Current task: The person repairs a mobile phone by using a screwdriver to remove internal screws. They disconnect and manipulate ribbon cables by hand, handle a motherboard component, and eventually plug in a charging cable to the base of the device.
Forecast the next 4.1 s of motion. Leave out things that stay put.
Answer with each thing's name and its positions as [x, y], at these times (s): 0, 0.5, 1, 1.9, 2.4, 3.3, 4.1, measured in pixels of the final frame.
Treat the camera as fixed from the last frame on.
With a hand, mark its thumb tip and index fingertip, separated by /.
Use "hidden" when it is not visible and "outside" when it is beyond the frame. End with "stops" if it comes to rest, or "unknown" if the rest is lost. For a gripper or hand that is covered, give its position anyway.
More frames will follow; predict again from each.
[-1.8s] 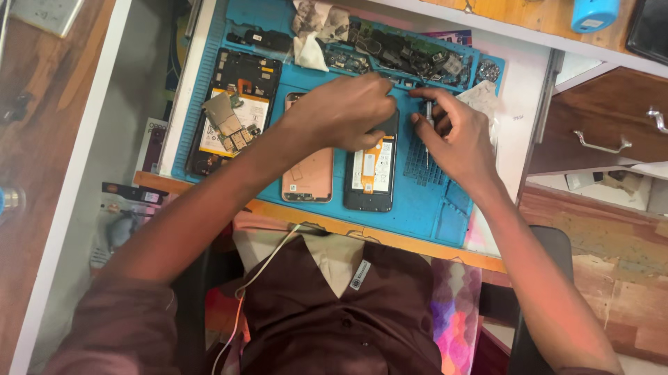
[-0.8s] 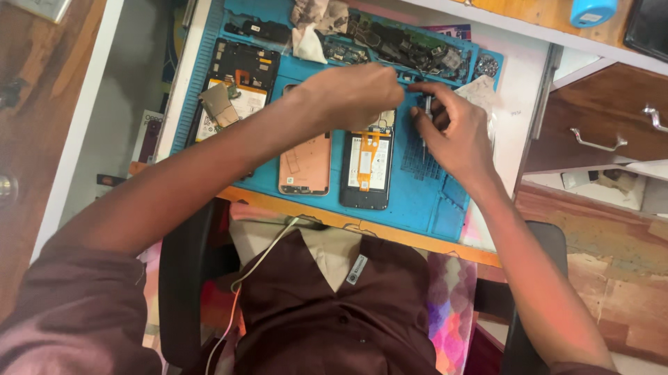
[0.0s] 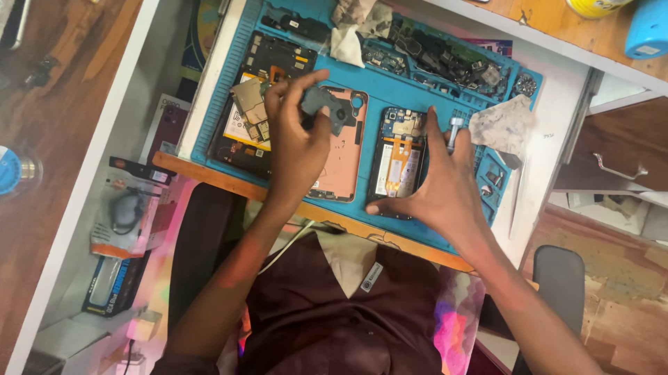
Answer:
silver precision screwdriver: [453, 135] [469, 140] [461, 178] [455, 176] [448, 181] [454, 185] [443, 190]
black plastic motherboard cover: [327, 108] [318, 118] [330, 111] [341, 110] [347, 110] stops
opened phone with orange ribbon cable: [399, 160] [395, 149] stops
left hand: [322, 115]/[322, 77] [328, 127]/[319, 103] [344, 127]/[325, 96] [373, 151]/[381, 118] [403, 207]/[409, 191] stops
right hand: [369, 217]/[442, 111] [421, 158]/[455, 98] [441, 187]/[458, 130] [436, 186]/[483, 132] [438, 187]/[475, 141] [452, 196]/[478, 151] [450, 198]/[459, 162]

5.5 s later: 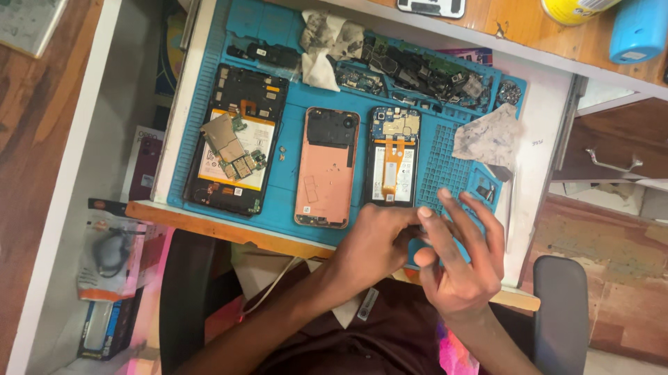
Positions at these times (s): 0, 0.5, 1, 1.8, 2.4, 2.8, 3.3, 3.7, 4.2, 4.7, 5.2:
silver precision screwdriver: hidden hidden hidden [436, 230] [429, 224] [430, 220] [431, 222] [434, 218] [442, 214] [429, 208] [426, 209]
left hand: [412, 238]/[431, 221] [421, 241]/[443, 218] [438, 237]/[441, 215] [424, 235]/[435, 202] [393, 240]/[394, 215] [404, 229]/[411, 210] [400, 231]/[407, 203] [400, 231]/[407, 205] [356, 196]/[362, 192] [329, 180]/[321, 172] [333, 179]/[323, 173]
right hand: [417, 233]/[427, 208] [431, 249]/[443, 204] [432, 247]/[446, 203] [429, 246]/[440, 200] [467, 228]/[454, 198] [455, 228]/[454, 197] [464, 225]/[454, 194] [443, 224]/[456, 193] [436, 219]/[480, 181] [422, 215]/[452, 174] [422, 216]/[450, 176]

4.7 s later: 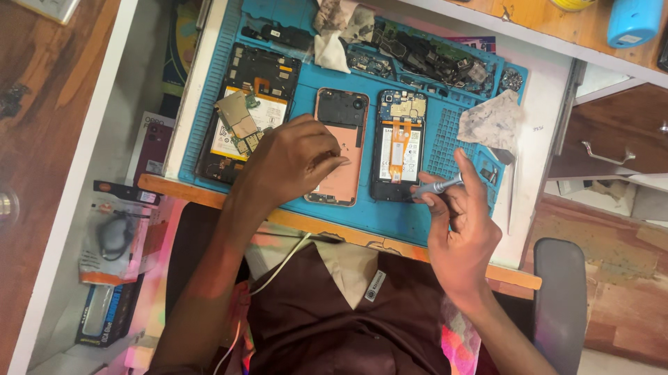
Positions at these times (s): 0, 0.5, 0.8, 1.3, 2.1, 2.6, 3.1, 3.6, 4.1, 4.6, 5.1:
silver precision screwdriver: [439, 185] [436, 187] [422, 192] [419, 195] [412, 200] [416, 198] [419, 197] [422, 196] [425, 196] [424, 200] [425, 202]
left hand: [343, 163]/[334, 156] [346, 162]/[336, 156] [377, 186]/[371, 171] [392, 205]/[421, 193] [406, 202]/[416, 186] [417, 207]/[405, 187] [422, 210]/[404, 186] [403, 216]/[396, 185] [396, 209]/[403, 195] stops
right hand: [432, 193]/[462, 153] [432, 194]/[459, 154] [414, 196]/[432, 168] [418, 208]/[414, 192] [416, 213]/[415, 179] [408, 212]/[407, 183] [410, 213]/[409, 184] [458, 206]/[443, 170] [438, 202]/[439, 172] [441, 209]/[439, 175] [440, 209]/[441, 178]

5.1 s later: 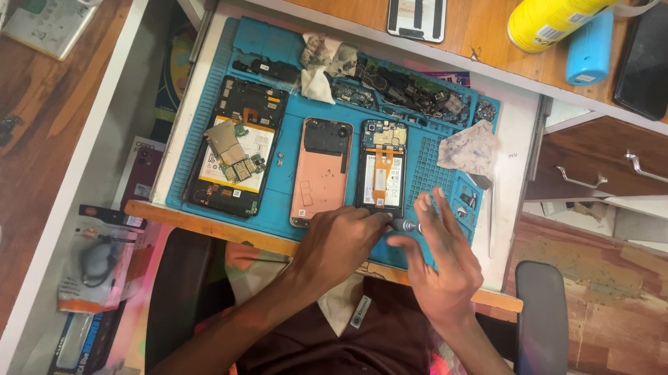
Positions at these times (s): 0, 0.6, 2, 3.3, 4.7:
silver precision screwdriver: [406, 225] [408, 222] [436, 204] [404, 208] [406, 212]
left hand: [384, 230]/[384, 220] [376, 230]/[378, 226] [361, 212]/[357, 206] [334, 184]/[324, 185] [334, 188]/[325, 189]
right hand: [421, 231]/[419, 203] [398, 229]/[423, 194] [427, 212]/[465, 172] [396, 212]/[404, 193] [423, 216]/[421, 188]

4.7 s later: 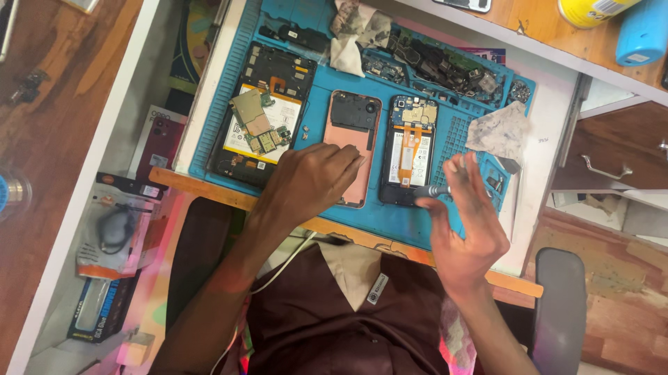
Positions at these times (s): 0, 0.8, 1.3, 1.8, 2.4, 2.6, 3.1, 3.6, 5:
silver precision screwdriver: [431, 191] [431, 189] [431, 192] [455, 191] [437, 185] [435, 186] hidden hidden [410, 203]
left hand: [357, 163]/[347, 163] [371, 200]/[387, 182] [377, 201]/[384, 185] [403, 200]/[397, 195] [359, 166]/[341, 161] [358, 164]/[345, 159] [360, 168]/[349, 167] [389, 209]/[387, 199] [388, 208]/[394, 199]
right hand: [446, 197]/[451, 166] [451, 197]/[450, 163] [456, 195]/[448, 163] [455, 192]/[499, 158] [444, 193]/[460, 151] [444, 195]/[458, 153] [398, 205]/[406, 197] [406, 202]/[412, 190] [427, 207]/[417, 190]

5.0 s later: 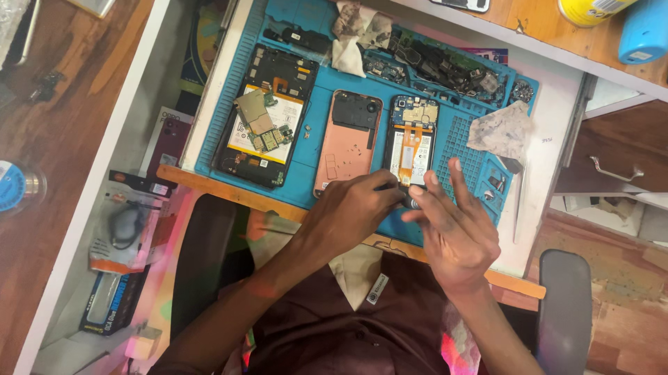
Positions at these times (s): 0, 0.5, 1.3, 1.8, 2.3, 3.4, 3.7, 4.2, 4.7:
silver precision screwdriver: [413, 202] [415, 201] [416, 204] [417, 201] [419, 201] [441, 201] [453, 185] [434, 178] [444, 165]
left hand: [392, 207]/[398, 198] [393, 208]/[398, 199] [394, 208]/[399, 199] [394, 209]/[398, 199] [396, 210]/[398, 201] [388, 208]/[394, 204] [365, 174]/[367, 164] [357, 158]/[352, 152] [364, 175]/[364, 169]
right hand: [431, 206]/[420, 188] [447, 213]/[426, 183] [430, 206]/[426, 184] [438, 207]/[430, 182] [452, 203]/[433, 177] [431, 204]/[466, 172] [441, 191]/[486, 151] [428, 187]/[460, 143] [437, 171]/[472, 129]

